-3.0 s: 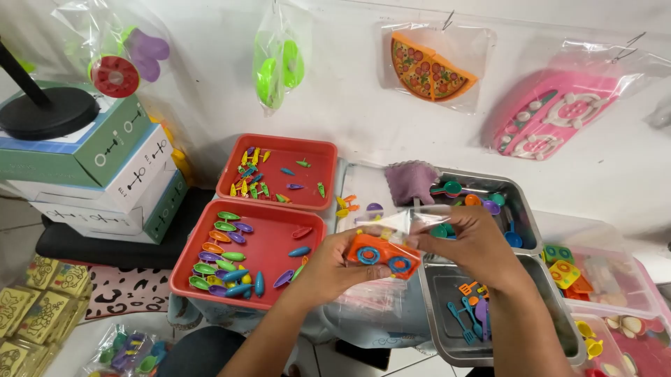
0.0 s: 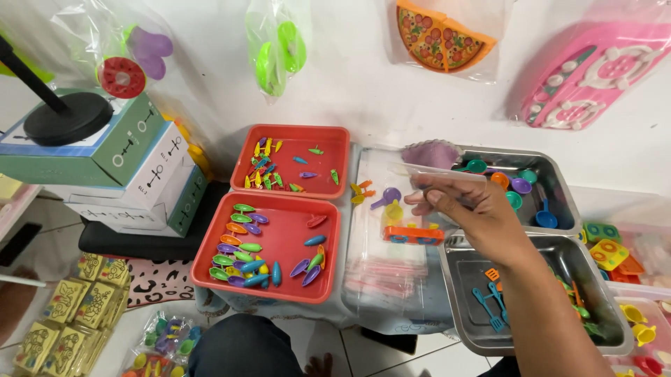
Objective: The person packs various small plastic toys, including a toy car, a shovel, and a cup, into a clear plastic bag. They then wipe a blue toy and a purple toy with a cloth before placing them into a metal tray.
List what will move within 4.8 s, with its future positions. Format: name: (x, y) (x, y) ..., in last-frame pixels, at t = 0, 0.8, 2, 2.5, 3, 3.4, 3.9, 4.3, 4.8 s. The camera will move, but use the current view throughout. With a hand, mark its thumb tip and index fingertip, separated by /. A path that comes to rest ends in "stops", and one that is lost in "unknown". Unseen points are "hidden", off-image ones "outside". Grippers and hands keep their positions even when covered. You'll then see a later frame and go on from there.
clear plastic bag: (425, 204) (368, 221) (343, 209) (358, 217) (420, 231) (431, 250) (433, 251) (430, 250) (427, 255)
orange toy stove with blue burners: (413, 235) (370, 269) (344, 256) (347, 263) hidden hidden hidden hidden hidden
yellow toy corn pair: (358, 194) hidden hidden (455, 165) (496, 215) (473, 243) (486, 239) (457, 246) (457, 244)
left hand: (398, 353)/outside (354, 198)/(373, 186) (339, 191)/(352, 182) (355, 197)/(368, 185) (425, 253)/(431, 236) (439, 269)/(437, 256) (439, 269)/(438, 253) (438, 269)/(438, 252) (447, 276)/(441, 256)
right hand: (431, 195)/(418, 181) (390, 235)/(381, 200) (370, 201)/(370, 188) (461, 162)/(454, 147) (511, 231)/(520, 199) (494, 253)/(495, 226) (502, 247)/(505, 217) (475, 254)/(470, 228) (476, 254)/(469, 226)

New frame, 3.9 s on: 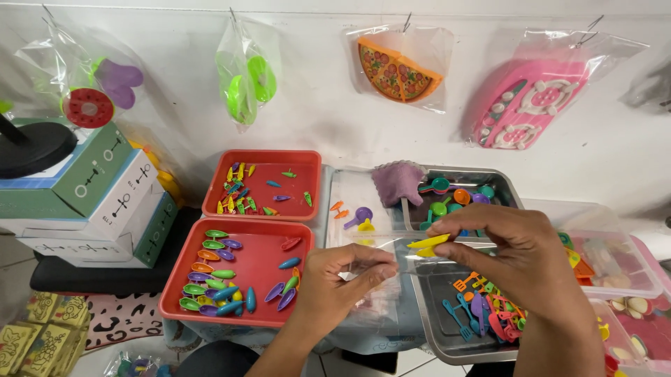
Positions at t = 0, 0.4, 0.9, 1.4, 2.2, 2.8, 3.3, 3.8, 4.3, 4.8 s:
clear plastic bag: (386, 260) (384, 258) (380, 263) (379, 264) (374, 264) (365, 255) (368, 261) (361, 253) (375, 228) (384, 231)
yellow toy corn pair: (430, 245) (405, 252) (405, 251) (404, 259) (370, 254) (391, 243) (386, 257) (367, 239) (390, 220) (385, 239)
left hand: (391, 275)/(391, 261) (391, 276)/(392, 260) (399, 281)/(394, 263) (399, 282)/(391, 267) (379, 269)/(379, 259) (370, 267)/(376, 254) (376, 271)/(377, 250) (362, 257)/(362, 235) (370, 267)/(379, 254) (373, 282)/(382, 257)
right hand: (443, 251)/(442, 225) (420, 259)/(413, 236) (421, 258)/(413, 234) (419, 266)/(411, 241) (385, 269)/(378, 239) (401, 249)/(398, 229) (399, 263)/(394, 244) (383, 261)/(379, 243) (398, 239)/(392, 212) (392, 234)/(385, 226)

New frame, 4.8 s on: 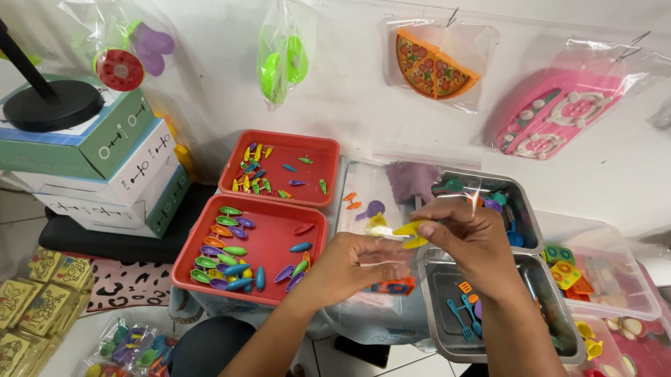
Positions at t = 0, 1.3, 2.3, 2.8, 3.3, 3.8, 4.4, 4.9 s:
clear plastic bag: (414, 225) (400, 231) (396, 231) (392, 223) (393, 215) (391, 217) (389, 208) (394, 212)
orange toy stove with blue burners: (391, 285) (392, 276) (380, 258) (373, 253) (372, 246) (375, 251) (375, 242) (385, 246)
yellow toy corn pair: (413, 234) (406, 246) (396, 248) (400, 245) (399, 243) (394, 246) (392, 243) (398, 253)
left hand: (398, 274)/(407, 250) (395, 273)/(397, 258) (384, 271)/(387, 231) (379, 266)/(381, 223) (376, 249)/(377, 211) (376, 245)/(377, 211) (375, 241)/(377, 211) (380, 253)/(382, 213)
right hand: (423, 229)/(416, 220) (418, 231)/(413, 215) (418, 251)/(411, 241) (424, 227)/(418, 218) (413, 226)/(408, 211) (407, 229)/(397, 225) (409, 230)/(403, 217) (408, 232)/(408, 216)

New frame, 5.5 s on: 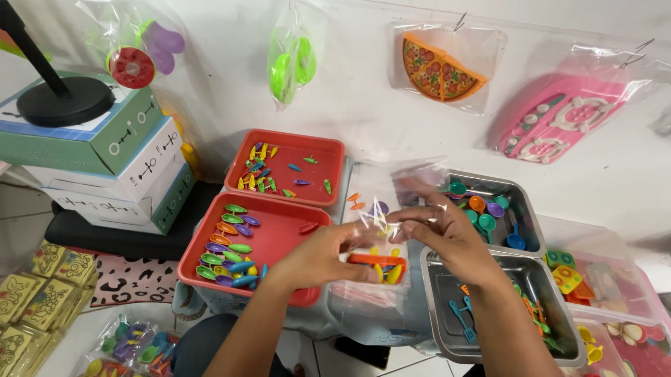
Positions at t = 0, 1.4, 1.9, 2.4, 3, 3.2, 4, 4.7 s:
clear plastic bag: (396, 220) (363, 207) (369, 208) (382, 255) (409, 248) (411, 248) (426, 246) (419, 246)
orange toy stove with blue burners: (375, 264) (350, 248) (349, 249) (373, 304) (393, 287) (395, 288) (401, 278) (402, 285)
yellow toy corn pair: (387, 273) (357, 248) (358, 248) (384, 307) (391, 293) (392, 294) (404, 282) (408, 292)
small orange toy carrot pair: (355, 201) hidden hidden (479, 181) (470, 232) (461, 233) (467, 230) (425, 229)
left hand: (373, 275)/(370, 240) (355, 205)/(362, 194) (363, 207)/(370, 196) (403, 231)/(412, 223) (417, 237)/(423, 228) (422, 241)/(427, 228) (425, 255)/(438, 238) (420, 245)/(423, 246)
right hand: (408, 226)/(405, 182) (360, 202)/(362, 205) (375, 190)/(373, 184) (484, 197)/(492, 177) (479, 234)/(478, 218) (469, 239)/(469, 223) (474, 234)/(471, 222) (440, 260)/(459, 195)

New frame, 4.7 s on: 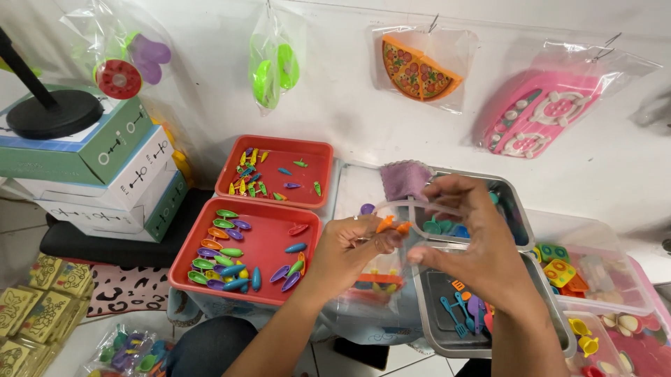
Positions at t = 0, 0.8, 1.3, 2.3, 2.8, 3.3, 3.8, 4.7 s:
clear plastic bag: (393, 243) (407, 228) (401, 217) (406, 196) (409, 193) (410, 218) (409, 218) (404, 209)
orange toy stove with blue burners: (379, 282) (383, 284) (383, 264) (392, 269) (391, 269) (390, 250) (393, 253) (390, 235)
yellow toy corn pair: (384, 288) (391, 290) (388, 271) (394, 274) (394, 273) (402, 258) (406, 262) (407, 245)
left hand: (394, 241)/(398, 243) (396, 249)/(402, 242) (389, 252)/(396, 243) (396, 257)/(404, 247) (398, 255)/(398, 255) (393, 266)/(398, 246) (394, 278)/(399, 245) (388, 252)/(391, 232)
right hand: (412, 255)/(430, 192) (411, 225)/(410, 211) (413, 219)/(411, 203) (407, 222)/(405, 209) (405, 226)/(410, 215) (404, 234)/(402, 210) (406, 224)/(409, 212) (417, 206)/(412, 189)

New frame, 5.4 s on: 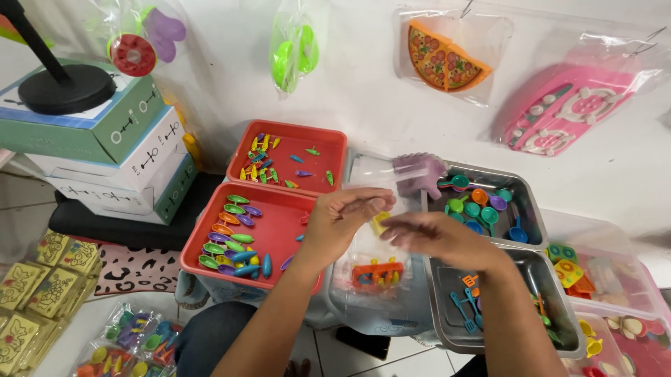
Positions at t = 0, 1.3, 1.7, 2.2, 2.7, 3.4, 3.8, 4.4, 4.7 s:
clear plastic bag: (390, 222) (389, 222) (404, 226) (405, 231) (414, 219) (429, 209) (424, 203) stops
orange toy stove with blue burners: (377, 273) (377, 256) (383, 261) (387, 267) (391, 263) (402, 259) (402, 264) (409, 274) (414, 269)
yellow toy corn pair: (387, 279) hidden hidden hidden hidden (406, 264) (410, 274) (419, 282) (425, 275)
yellow toy cup: (381, 222) (452, 205) (433, 210) (410, 221) (409, 210) (425, 219) (418, 220) (414, 218) (412, 223)
left hand: (384, 203)/(389, 191) (409, 225)/(402, 191) (418, 236)/(411, 201) (417, 238)/(421, 213) (409, 248)/(410, 204) (411, 251)/(418, 235) (412, 244)/(418, 234) (417, 254)/(422, 236) (413, 255)/(420, 233)
right hand: (403, 235)/(386, 224) (473, 221)/(488, 198) (445, 225)/(453, 203) (419, 236)/(426, 212) (432, 211)/(440, 201) (456, 197)/(464, 186) (424, 213)/(421, 196) (431, 201)/(432, 185) (417, 207)/(418, 181)

